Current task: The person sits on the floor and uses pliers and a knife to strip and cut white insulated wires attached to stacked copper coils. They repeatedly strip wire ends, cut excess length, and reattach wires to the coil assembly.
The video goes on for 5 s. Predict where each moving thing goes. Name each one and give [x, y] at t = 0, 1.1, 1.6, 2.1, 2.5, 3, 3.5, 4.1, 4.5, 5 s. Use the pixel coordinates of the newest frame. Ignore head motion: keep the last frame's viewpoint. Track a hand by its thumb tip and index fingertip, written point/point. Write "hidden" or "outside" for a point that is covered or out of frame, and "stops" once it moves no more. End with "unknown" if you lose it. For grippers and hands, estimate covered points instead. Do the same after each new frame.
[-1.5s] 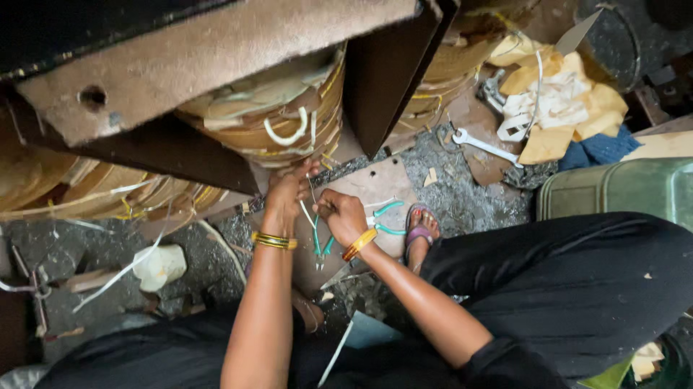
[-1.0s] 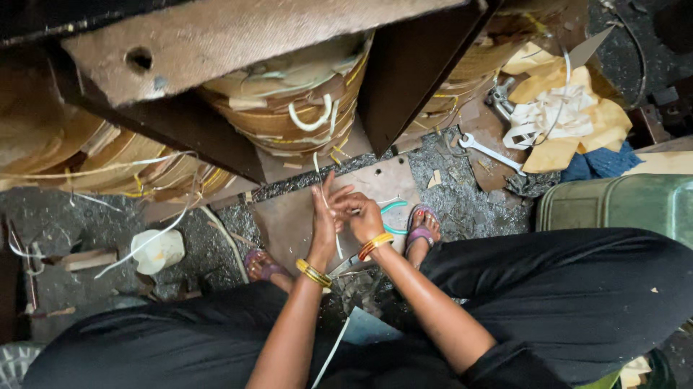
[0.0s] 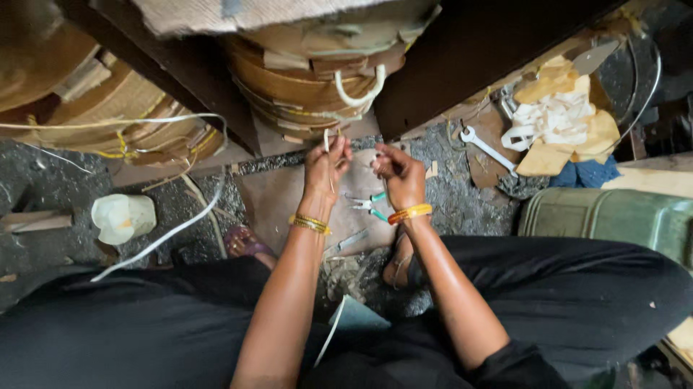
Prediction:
short white insulated wire piece: [376, 164] [357, 167] [357, 164] [353, 170] [357, 162] [357, 159] [351, 150] [345, 148] stops
right hand: [375, 162]/[377, 146] [353, 158]/[353, 149] [354, 148]/[358, 142] [349, 148]/[356, 144] [352, 148]/[347, 148] [352, 148]/[350, 149] [352, 151]/[347, 149] [348, 146]/[343, 144] [348, 150]/[343, 151] [342, 142]/[336, 147]

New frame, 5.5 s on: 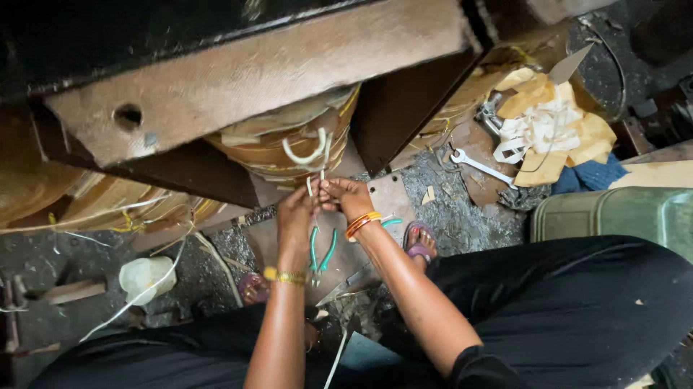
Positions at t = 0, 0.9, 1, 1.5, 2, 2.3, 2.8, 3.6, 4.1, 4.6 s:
short white-sleeved coil lead: [310, 187] [309, 181] [309, 183] [306, 175] [304, 178] [303, 178] [301, 176] stops
left hand: [315, 186]/[321, 176] [306, 171]/[305, 170] [305, 167]/[305, 169] [297, 175]/[297, 167] [292, 193]/[295, 187] [300, 185]/[297, 184] [297, 180]/[294, 184] [289, 182]/[290, 182] [283, 189]/[285, 182] [286, 183]/[289, 176]
right hand: [323, 179]/[316, 182] [303, 180]/[299, 181] [305, 183]/[300, 178] [304, 177]/[302, 171] [301, 188]/[300, 176] [300, 188]/[299, 178] [302, 177]/[296, 174] [297, 181]/[290, 182] [291, 181]/[286, 190] [297, 192]/[304, 186]

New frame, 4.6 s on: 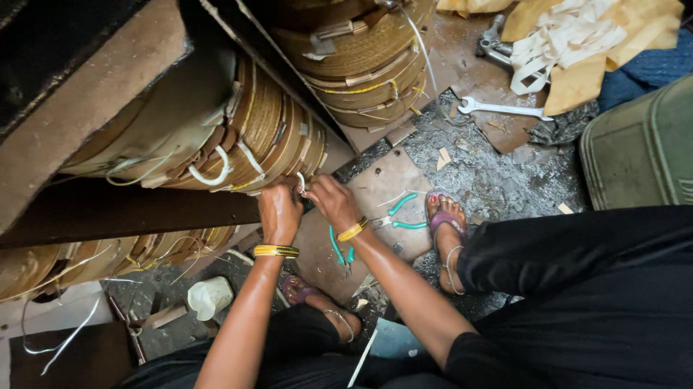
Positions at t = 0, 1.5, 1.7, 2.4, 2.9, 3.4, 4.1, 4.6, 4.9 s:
teal-handled long-nose pliers: [397, 216] [397, 216] [397, 216] [397, 216] [409, 215] [368, 207] [327, 198] stops
short white-sleeved coil lead: [301, 182] [307, 179] [307, 178] [324, 172] [324, 171] [322, 171] [323, 175] stops
left hand: [294, 189]/[295, 182] [303, 186]/[301, 184] [301, 187]/[305, 180] [311, 184]/[316, 182] [313, 183]/[318, 179] [323, 184]/[318, 176] [315, 188]/[317, 190] [317, 180]/[319, 176] [315, 182]/[319, 178]
right hand: [304, 194]/[308, 188] [310, 186]/[309, 194] [319, 184]/[315, 196] [358, 246]/[345, 237] [414, 219]/[400, 194] [374, 208]/[368, 190] [331, 190]/[333, 179] [328, 189]/[336, 180] [327, 191]/[333, 185]

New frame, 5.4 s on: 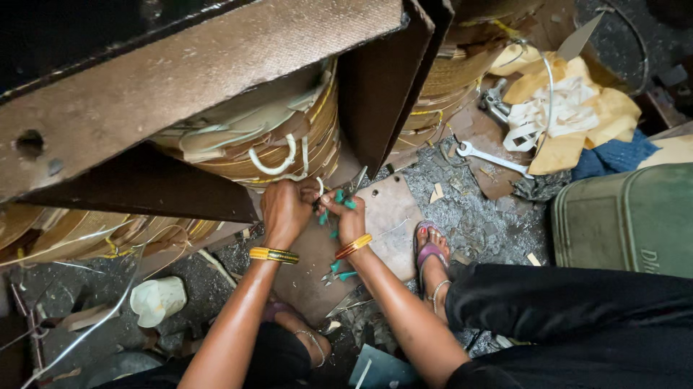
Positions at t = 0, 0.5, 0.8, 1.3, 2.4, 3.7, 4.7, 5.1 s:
teal-handled long-nose pliers: [342, 198] [368, 216] [354, 217] [348, 222] [364, 215] [327, 223] [342, 205] [329, 226]
left hand: [314, 192]/[313, 189] [319, 184]/[318, 187] [319, 187]/[317, 191] [317, 185]/[323, 183] [320, 189]/[323, 186] [317, 184]/[323, 180] [323, 188]/[326, 183] [324, 189]/[329, 182]
right hand: [322, 198]/[321, 201] [361, 225]/[365, 224] [346, 225]/[350, 215] [338, 225]/[342, 235] [372, 224]/[361, 203] [319, 222]/[324, 212] [341, 205]/[347, 188] [318, 231]/[319, 210]

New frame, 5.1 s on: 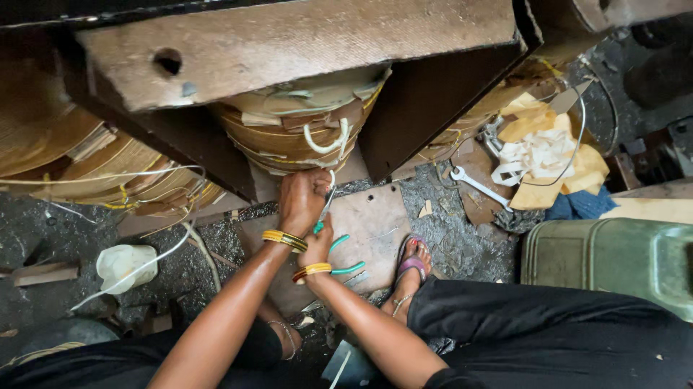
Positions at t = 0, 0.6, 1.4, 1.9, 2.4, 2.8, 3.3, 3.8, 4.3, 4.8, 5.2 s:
teal-handled long-nose pliers: [322, 220] [332, 211] [338, 192] [339, 184] [337, 187] [327, 201] [320, 213] [334, 212] [333, 207] [323, 202] [323, 203]
short white-sleeved coil lead: [331, 178] [336, 176] [319, 179] [318, 182] [318, 183] [317, 183] [326, 179] [334, 177] [335, 178] [327, 179] [322, 179]
left hand: [322, 184]/[328, 179] [325, 179]/[333, 172] [303, 188]/[311, 181] [300, 190]/[307, 185] [301, 191]/[307, 185] [304, 191]/[309, 184] [311, 186]/[319, 183] [327, 183]/[328, 186] [329, 184]/[326, 189] [320, 184]/[323, 180] [311, 188]/[315, 178]
right hand: [307, 225]/[311, 204] [326, 203]/[332, 187] [334, 196]/[342, 180] [324, 185]/[337, 177] [319, 192]/[334, 181] [310, 202]/[326, 196] [304, 215]/[306, 198] [322, 198]/[325, 201] [321, 193]/[330, 197] [309, 192]/[313, 186] [305, 192]/[304, 193]

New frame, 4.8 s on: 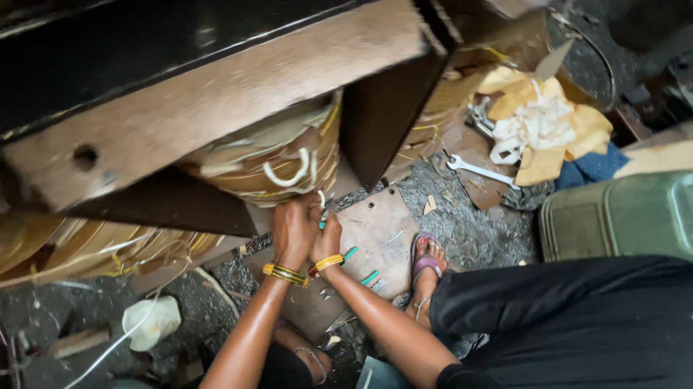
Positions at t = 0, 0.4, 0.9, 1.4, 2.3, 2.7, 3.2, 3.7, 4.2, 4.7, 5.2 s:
teal-handled long-nose pliers: [323, 221] [321, 223] [337, 260] [352, 262] [356, 225] [364, 228] stops
teal-handled side cutters: [355, 270] [355, 270] [355, 270] [355, 270] [355, 270] [355, 270] [355, 270] [310, 275] [284, 264] [353, 268] [357, 261]
short white-sleeved coil lead: [322, 199] [318, 200] [316, 198] [290, 209] [313, 207] stops
long white insulated wire: [117, 344] [117, 344] [117, 344] [117, 344] [141, 344] [91, 330] [128, 351] [92, 380] outside [129, 306] [125, 335]
left hand: [318, 204]/[320, 199] [310, 209]/[312, 199] [318, 211]/[305, 210] [315, 207]/[313, 204] [273, 226]/[270, 224] [202, 255]/[210, 250] [238, 298]/[259, 303] [241, 294]/[262, 295] [249, 296]/[267, 298] [243, 252]/[242, 245] [242, 296]/[253, 288]
right hand: [311, 213]/[314, 206] [307, 214]/[307, 215] [320, 251]/[317, 246] [349, 267]/[340, 268] [365, 221]/[362, 206] [358, 243]/[344, 231] [364, 274]/[347, 249] [310, 285]/[314, 281] [276, 283]/[283, 273] [350, 275]/[341, 254] [365, 290]/[353, 283]

